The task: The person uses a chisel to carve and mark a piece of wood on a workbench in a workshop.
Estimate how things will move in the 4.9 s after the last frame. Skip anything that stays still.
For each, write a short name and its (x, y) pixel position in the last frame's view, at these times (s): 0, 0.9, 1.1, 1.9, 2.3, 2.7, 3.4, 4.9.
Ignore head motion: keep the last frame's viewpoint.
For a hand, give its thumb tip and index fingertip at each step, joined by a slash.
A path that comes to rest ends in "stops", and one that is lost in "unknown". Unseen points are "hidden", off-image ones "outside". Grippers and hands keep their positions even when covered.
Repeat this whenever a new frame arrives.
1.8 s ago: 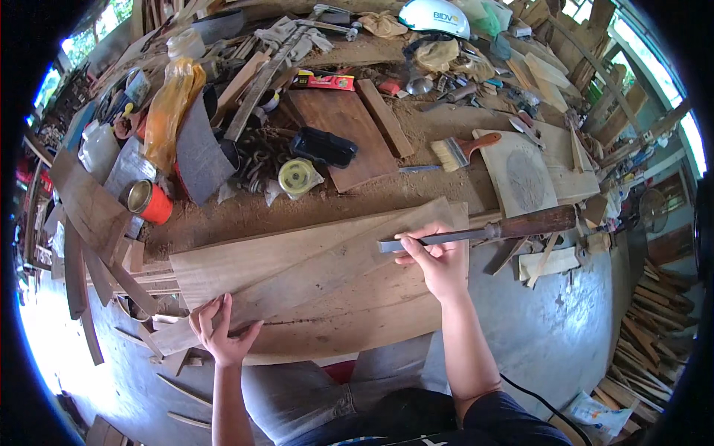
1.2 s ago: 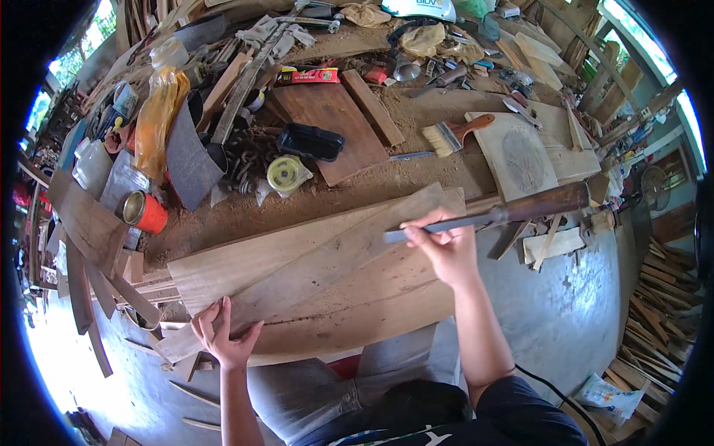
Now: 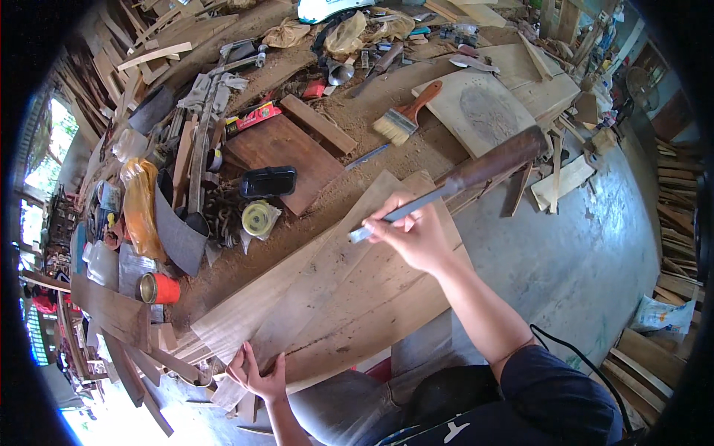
chisel with dark wooden handle: (448, 190) (484, 163) (473, 184) (471, 195) (472, 199) (468, 196) (437, 203) (412, 215)
long thin wooden strip: (307, 284) (318, 285) (316, 291) (310, 296) (309, 300) (307, 303) stops
right hand: (369, 225)/(373, 225) (409, 195)/(413, 193) (404, 214)/(407, 210) (400, 222)/(403, 220) (400, 221)/(404, 218) (396, 222)/(400, 218) (374, 239)/(378, 233) (353, 247)/(358, 243)

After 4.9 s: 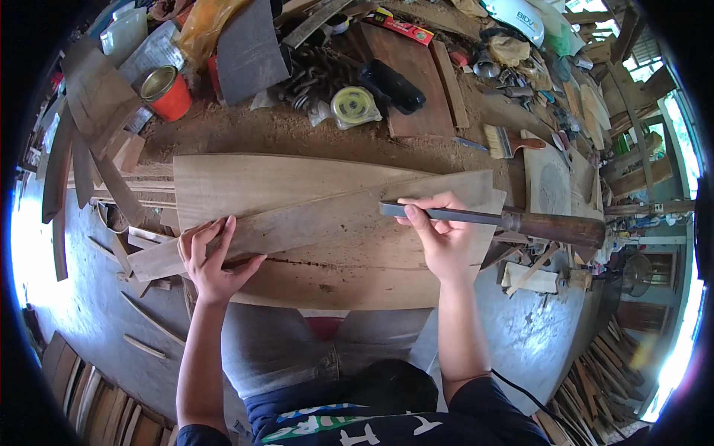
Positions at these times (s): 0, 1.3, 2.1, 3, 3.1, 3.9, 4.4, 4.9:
chisel with dark wooden handle: (496, 221) (491, 217) (467, 207) (473, 217) (479, 219) (491, 221) (482, 230) (468, 230)
long thin wooden strip: (318, 221) (311, 222) (307, 224) (298, 223) (293, 225) (313, 219) stops
right hand: (425, 204)/(431, 205) (411, 196)/(416, 197) (384, 203)/(386, 201) (386, 211)/(392, 208) (396, 206)/(403, 204) (413, 215)/(417, 213) (404, 225)/(409, 220) (388, 227)/(394, 222)

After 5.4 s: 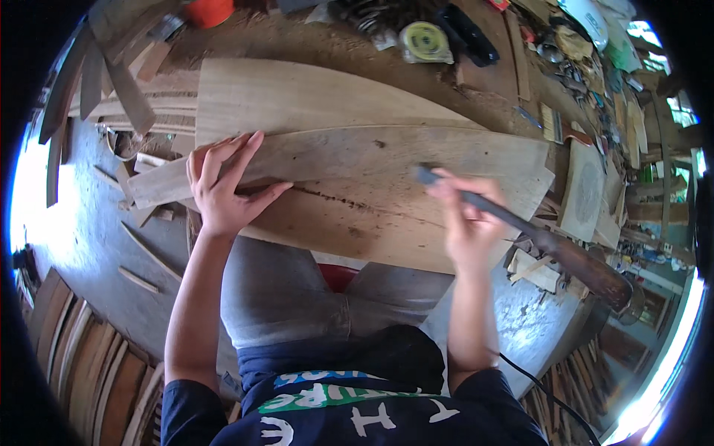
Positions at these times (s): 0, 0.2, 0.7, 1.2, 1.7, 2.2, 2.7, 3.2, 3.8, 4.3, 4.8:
chisel with dark wooden handle: (529, 229) (535, 205) (539, 207) (483, 178) (490, 173) (501, 166) (473, 162) (454, 162) (513, 178) (555, 198) (551, 209)
long thin wooden strip: (351, 152) (350, 151) (343, 147) (331, 149) (329, 151) (329, 149) (316, 152) (303, 154) (323, 151) (370, 158) (372, 158)
left hand: (279, 182)/(258, 134) (280, 181)/(260, 135) (276, 181)/(255, 134) (276, 182)/(255, 135) (279, 181)/(256, 136) (277, 182)/(256, 136) (283, 181)/(259, 135) (285, 182)/(261, 134) (285, 183)/(262, 135) (331, 184)/(316, 134) (330, 183)/(316, 133)
right hand: (446, 183)/(453, 182) (447, 168)/(452, 164) (457, 152)/(464, 152) (386, 150)/(389, 143) (394, 143)/(400, 141) (404, 128)/(409, 127) (353, 137)/(360, 131) (338, 141)/(347, 133) (419, 139)/(426, 136) (475, 157)/(478, 156) (461, 176)/(462, 173)

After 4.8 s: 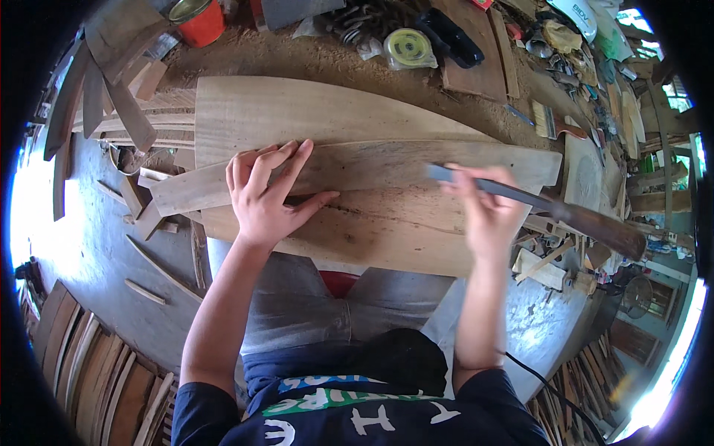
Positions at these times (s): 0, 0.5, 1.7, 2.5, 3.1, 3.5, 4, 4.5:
chisel with dark wooden handle: (543, 204) (538, 220) (464, 203) (465, 202) (524, 202) (504, 186) (511, 173) (510, 189)
long thin wooden strip: (364, 165) (363, 164) (325, 168) (321, 171) (327, 172) (338, 171) (335, 169) (328, 173)
right hand: (451, 177)/(452, 175) (457, 190)/(461, 187) (370, 176)/(375, 170) (361, 179)/(371, 174) (450, 165)/(458, 163) (412, 152)/(422, 148) (427, 148)/(436, 145) (421, 158)/(432, 154)

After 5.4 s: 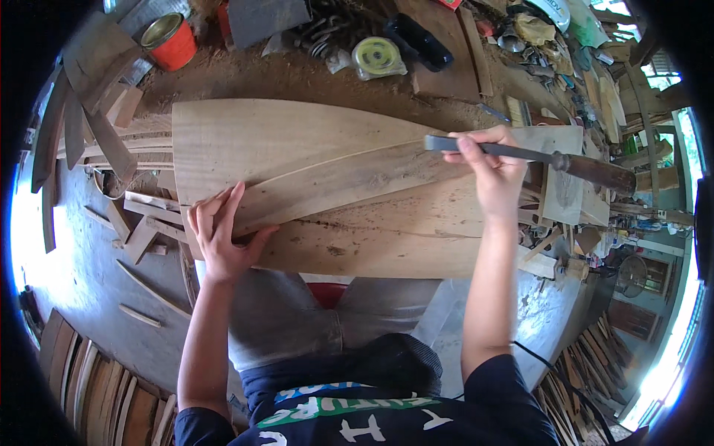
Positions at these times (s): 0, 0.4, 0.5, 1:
chisel with dark wooden handle: (542, 157) (561, 182) (525, 182) (498, 188)
long thin wooden strip: (379, 171) (394, 168) (385, 167) (384, 162)
right hand: (461, 140)/(465, 141) (488, 156)/(491, 156) (441, 167)/(443, 165) (414, 177)/(419, 176)

